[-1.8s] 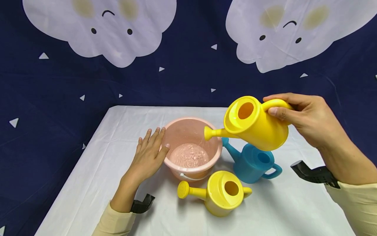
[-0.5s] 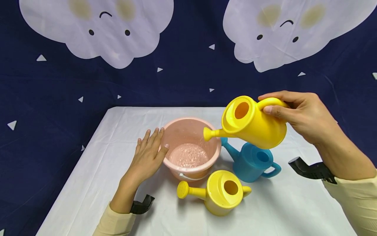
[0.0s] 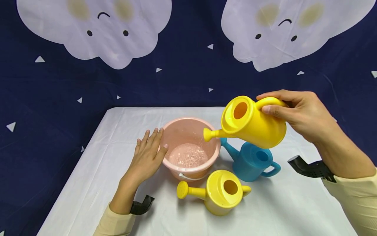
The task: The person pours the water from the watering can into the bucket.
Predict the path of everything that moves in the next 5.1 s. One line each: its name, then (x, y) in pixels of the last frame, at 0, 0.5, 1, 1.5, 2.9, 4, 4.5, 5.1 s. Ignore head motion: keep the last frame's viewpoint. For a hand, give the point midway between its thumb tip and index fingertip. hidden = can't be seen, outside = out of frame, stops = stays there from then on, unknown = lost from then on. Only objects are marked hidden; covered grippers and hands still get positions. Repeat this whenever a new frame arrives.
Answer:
yellow plastic watering can: (256, 124) (255, 123) (255, 123) (255, 123) (252, 122) (245, 121) (242, 121) (238, 121)
right hand: (263, 104) (261, 103) (261, 102) (260, 102) (255, 101) (242, 99) (237, 100) (230, 101)

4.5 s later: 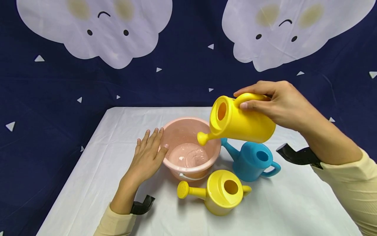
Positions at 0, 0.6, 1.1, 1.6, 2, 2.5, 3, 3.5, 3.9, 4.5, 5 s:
yellow plastic watering can: (243, 121) (239, 121) (237, 121) (238, 120) (241, 119) (244, 120) (248, 120) (250, 119) (253, 116) (257, 115) (260, 114)
right hand: (238, 100) (231, 101) (228, 101) (231, 101) (237, 99) (246, 99) (257, 101) (262, 101) (267, 100) (273, 98) (277, 98)

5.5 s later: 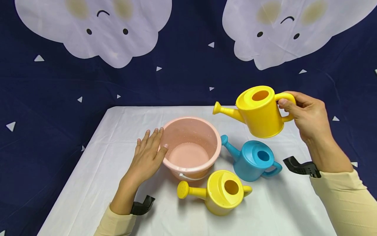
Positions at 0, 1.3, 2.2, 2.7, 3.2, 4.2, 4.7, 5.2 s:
yellow plastic watering can: (260, 112) (255, 116) (251, 120) (249, 123) (248, 125) (246, 129) stops
right hand: (281, 97) (277, 110) (271, 119) (270, 122) (267, 126) (264, 132) stops

